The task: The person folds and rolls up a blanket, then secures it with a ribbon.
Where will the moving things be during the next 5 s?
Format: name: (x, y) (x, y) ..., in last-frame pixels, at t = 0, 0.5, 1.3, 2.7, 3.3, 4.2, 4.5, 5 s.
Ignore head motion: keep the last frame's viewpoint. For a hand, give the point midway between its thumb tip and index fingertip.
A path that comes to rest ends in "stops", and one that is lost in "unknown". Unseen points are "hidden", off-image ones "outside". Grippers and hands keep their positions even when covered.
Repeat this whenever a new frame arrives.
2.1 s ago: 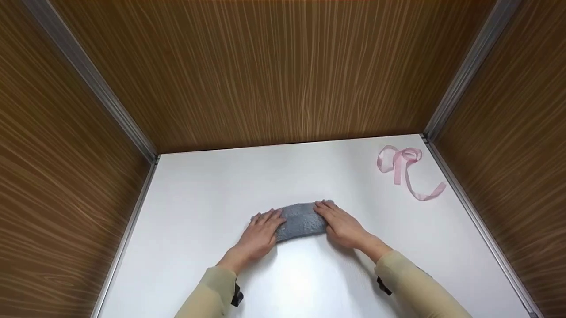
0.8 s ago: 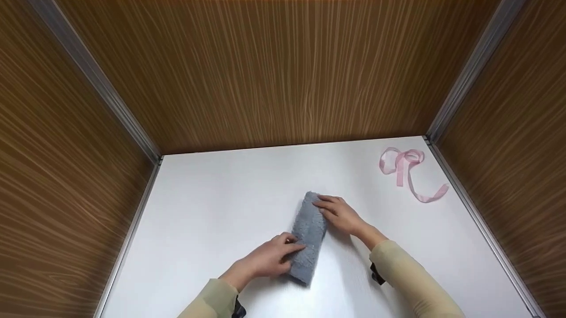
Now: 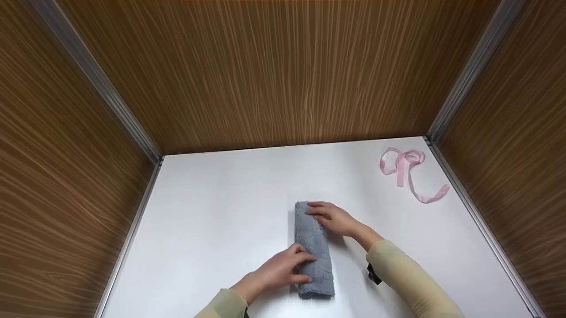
right hand: (315, 213) (315, 213) (316, 216) (314, 217) (314, 216) (339, 198) (361, 194) (376, 193)

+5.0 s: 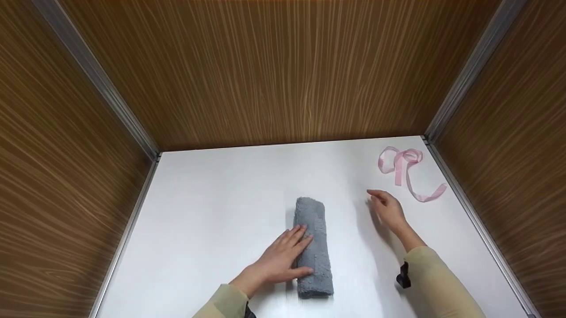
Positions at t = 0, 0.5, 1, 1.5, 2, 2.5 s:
right hand: (375, 191) (388, 188) (403, 185) (410, 186) (412, 195) unknown

